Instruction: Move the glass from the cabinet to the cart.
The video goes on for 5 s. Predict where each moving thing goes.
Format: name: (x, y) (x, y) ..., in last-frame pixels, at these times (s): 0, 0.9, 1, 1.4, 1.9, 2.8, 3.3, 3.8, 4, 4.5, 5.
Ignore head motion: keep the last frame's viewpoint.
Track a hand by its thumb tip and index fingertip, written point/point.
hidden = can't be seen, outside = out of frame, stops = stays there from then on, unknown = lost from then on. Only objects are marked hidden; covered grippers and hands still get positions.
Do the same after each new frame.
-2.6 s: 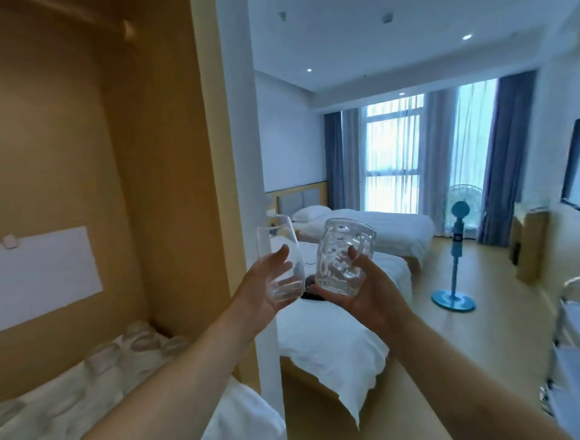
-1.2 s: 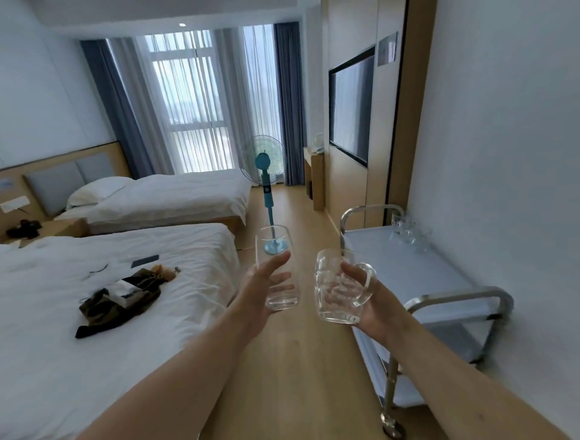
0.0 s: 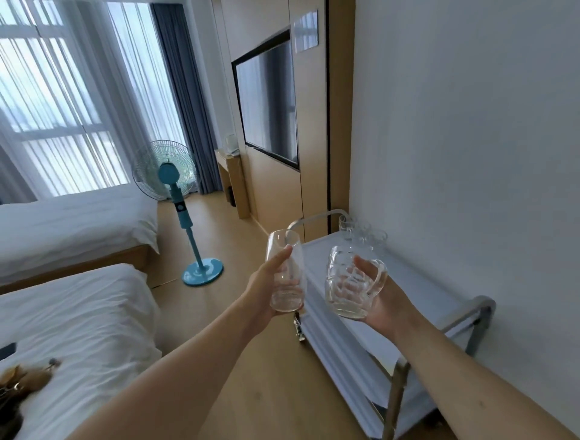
smooth tall glass tumbler: (285, 270) (305, 235) (308, 229) (313, 227) (334, 238) (360, 242) (358, 237) (356, 238) (353, 236) (323, 236) (302, 251)
dimpled glass mug with handle: (352, 283) (345, 252) (345, 247) (340, 252) (361, 263) (387, 256) (392, 250) (394, 258) stops
left hand: (296, 252)/(292, 267) (308, 218)/(310, 239) (313, 213)/(314, 233) (316, 213)/(319, 232) (342, 229)/(338, 241) (364, 250)/(356, 241) (364, 244)/(357, 236) (361, 246)/(355, 236) (356, 244)/(351, 235) (322, 242)/(322, 234) (301, 255)/(303, 249)
right hand: (344, 262)/(348, 286) (342, 234)/(335, 243) (344, 229)/(338, 235) (337, 232)/(337, 242) (363, 245)/(360, 254) (370, 255)/(395, 251) (377, 252)/(400, 245) (382, 263)/(405, 256) (388, 276)/(405, 271) (335, 279)/(352, 280) (306, 294)/(325, 299)

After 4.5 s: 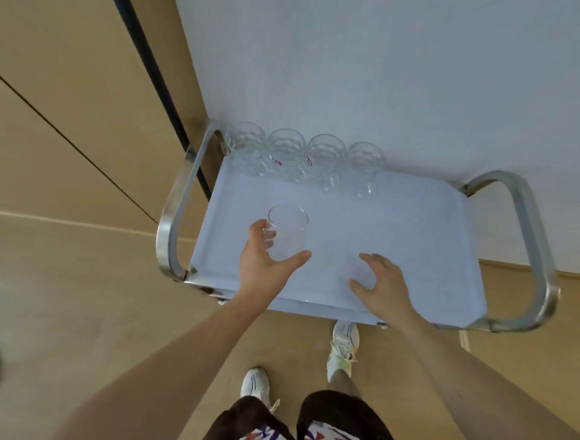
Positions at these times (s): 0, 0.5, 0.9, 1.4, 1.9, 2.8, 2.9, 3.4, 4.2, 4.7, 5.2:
smooth tall glass tumbler: (287, 232) (292, 309) (345, 376) (348, 376) (319, 344) (292, 285) (292, 284) (292, 283) (315, 222) (315, 208) (315, 208)
left hand: (311, 253)/(273, 226) (318, 327)/(275, 292) (371, 389)/(323, 355) (368, 384)/(326, 358) (335, 345)/(306, 326) (307, 290)/(284, 268) (305, 294)/(281, 267) (276, 269)/(272, 253) stops
right hand: (349, 280)/(361, 256) (344, 348)/(359, 318) (382, 396)/(389, 359) (373, 376)/(379, 344) (342, 345)/(350, 320) (308, 307)/(316, 289) (304, 306)/(314, 285) (281, 292)/(303, 267) (302, 228)/(323, 212) (304, 215)/(329, 198) (302, 218)/(330, 201)

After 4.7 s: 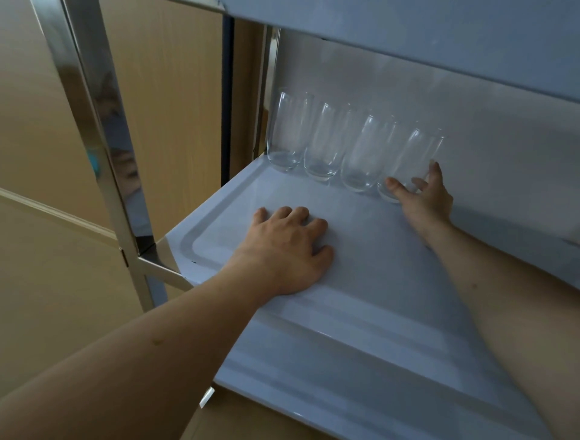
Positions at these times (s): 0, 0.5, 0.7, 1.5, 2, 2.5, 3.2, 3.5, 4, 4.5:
left hand: (328, 242)/(319, 230) (328, 243)/(321, 227) (327, 242)/(322, 225) (356, 301)/(338, 271) unknown
right hand: (387, 176)/(432, 162) (381, 183)/(433, 167) (384, 201)/(421, 194) (421, 330)/(432, 299) unknown

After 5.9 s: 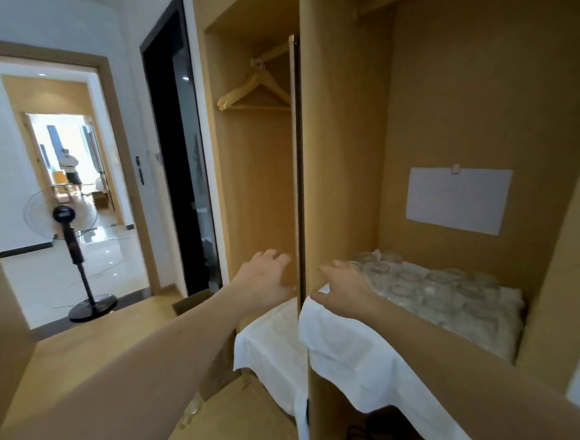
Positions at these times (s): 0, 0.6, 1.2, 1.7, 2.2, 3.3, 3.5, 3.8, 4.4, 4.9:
dimpled glass mug with handle: hidden hidden hidden hidden hidden (462, 271) (454, 243) (441, 191) (381, 191) (381, 206)
smooth tall glass tumbler: hidden hidden hidden hidden hidden (481, 277) (486, 265) (483, 223) (431, 216) (420, 231)
left hand: (295, 284)/(289, 256) (317, 261)/(320, 243) (385, 245)/(387, 234) (440, 260)/(443, 249) (457, 286)/(468, 277) (461, 282)/(470, 272) (464, 251)/(471, 236) (448, 183)/(436, 178) (371, 183)/(384, 192) (370, 195)/(395, 213)
right hand: (310, 291)/(317, 267) (327, 270)/(338, 254) (404, 245)/(420, 239) (456, 265)/(473, 267) (464, 282)/(476, 279) (462, 286)/(478, 282) (473, 267)/(493, 260) (472, 212)/(503, 217) (433, 202)/(436, 215) (401, 230)/(423, 233)

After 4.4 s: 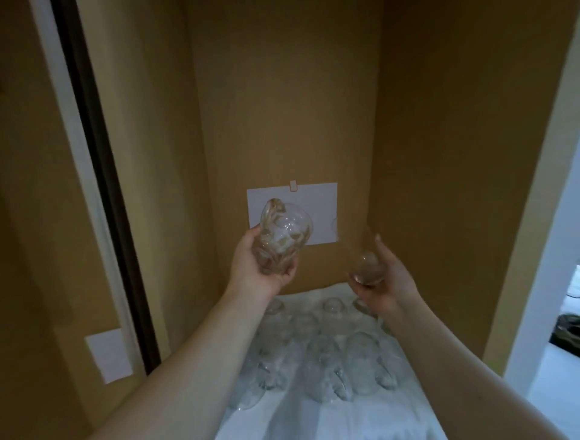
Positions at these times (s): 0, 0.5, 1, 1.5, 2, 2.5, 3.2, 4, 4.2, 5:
dimpled glass mug with handle: (282, 236) (350, 267) outside outside outside hidden hidden hidden hidden hidden
smooth tall glass tumbler: (364, 254) (467, 297) outside outside hidden hidden hidden hidden hidden hidden
left hand: (268, 226)/(280, 235) (347, 259)/(357, 270) outside outside unknown
right hand: (371, 237)/(359, 250) (460, 311)/(436, 293) outside outside unknown

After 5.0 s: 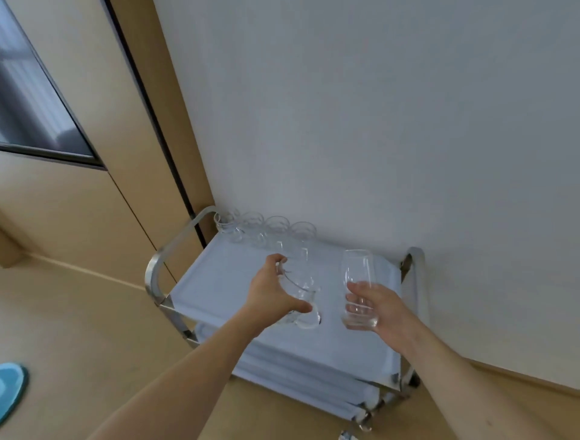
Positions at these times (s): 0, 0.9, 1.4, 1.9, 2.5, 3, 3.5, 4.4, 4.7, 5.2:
dimpled glass mug with handle: (297, 292) (330, 264) (334, 253) (331, 249) stops
smooth tall glass tumbler: (359, 289) (373, 256) (374, 252) (367, 245) (350, 246) (275, 258) (248, 314) (242, 399) (247, 388) (268, 361)
left hand: (314, 308)/(287, 260) (328, 274)/(338, 236) (330, 262)/(342, 233) (327, 252)/(342, 227) (307, 243)/(311, 217) (253, 261)/(257, 237) (226, 319)/(230, 295) (217, 387)/(219, 353) (226, 373)/(228, 346) (256, 349)/(255, 330)
right hand: (344, 289)/(350, 293) (363, 249)/(365, 261) (363, 246)/(368, 254) (358, 238)/(362, 246) (339, 238)/(349, 246) (259, 251)/(278, 259) (232, 308)/(253, 311) (220, 400)/(248, 387) (230, 390)/(253, 378) (254, 367)/(270, 351)

